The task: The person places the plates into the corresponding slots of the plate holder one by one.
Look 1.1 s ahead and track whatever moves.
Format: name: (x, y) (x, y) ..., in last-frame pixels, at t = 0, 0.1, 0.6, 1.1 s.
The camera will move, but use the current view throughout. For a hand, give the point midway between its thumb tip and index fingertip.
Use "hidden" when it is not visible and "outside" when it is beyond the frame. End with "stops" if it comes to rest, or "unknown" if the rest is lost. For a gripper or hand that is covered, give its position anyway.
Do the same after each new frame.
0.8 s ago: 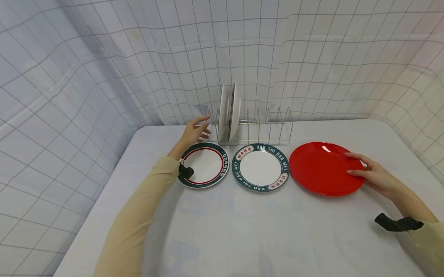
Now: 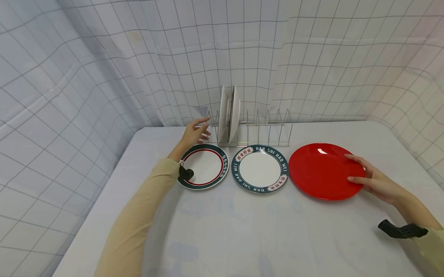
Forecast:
red plate: (326, 172) (326, 171) (328, 169) (333, 163)
right hand: (339, 167) (340, 165) (346, 162) (353, 156)

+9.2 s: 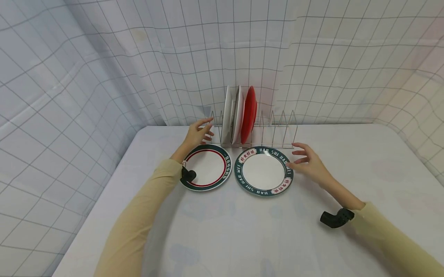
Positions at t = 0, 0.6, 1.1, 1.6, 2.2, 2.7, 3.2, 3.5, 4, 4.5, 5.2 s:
white plate with lettered teal rim: (264, 172) (264, 172) (264, 171) (264, 173) (264, 173) (263, 174) (264, 174) (267, 173) (276, 164) (286, 151) (287, 132)
right hand: (283, 153) (279, 163) (275, 164) (277, 164) (273, 169) (273, 169) (275, 165) (278, 165) (289, 156) (299, 144) (299, 125)

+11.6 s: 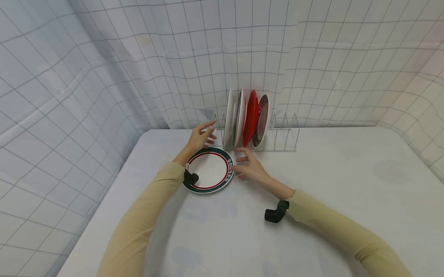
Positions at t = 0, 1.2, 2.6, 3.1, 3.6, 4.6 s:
teal-rimmed plate with red ring: (209, 170) (217, 174) (230, 183) (236, 179) (251, 178) (287, 164)
right hand: (226, 158) (231, 165) (240, 174) (246, 168) (262, 168) (300, 158)

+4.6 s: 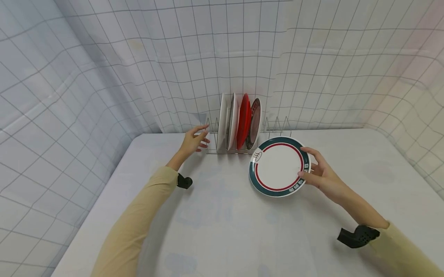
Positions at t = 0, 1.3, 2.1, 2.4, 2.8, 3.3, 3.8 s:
teal-rimmed plate with red ring: (280, 166) (284, 130) (273, 124) (271, 123) (268, 123) stops
right hand: (292, 160) (291, 124) (274, 117) (272, 116) (267, 115) (263, 115) (261, 117)

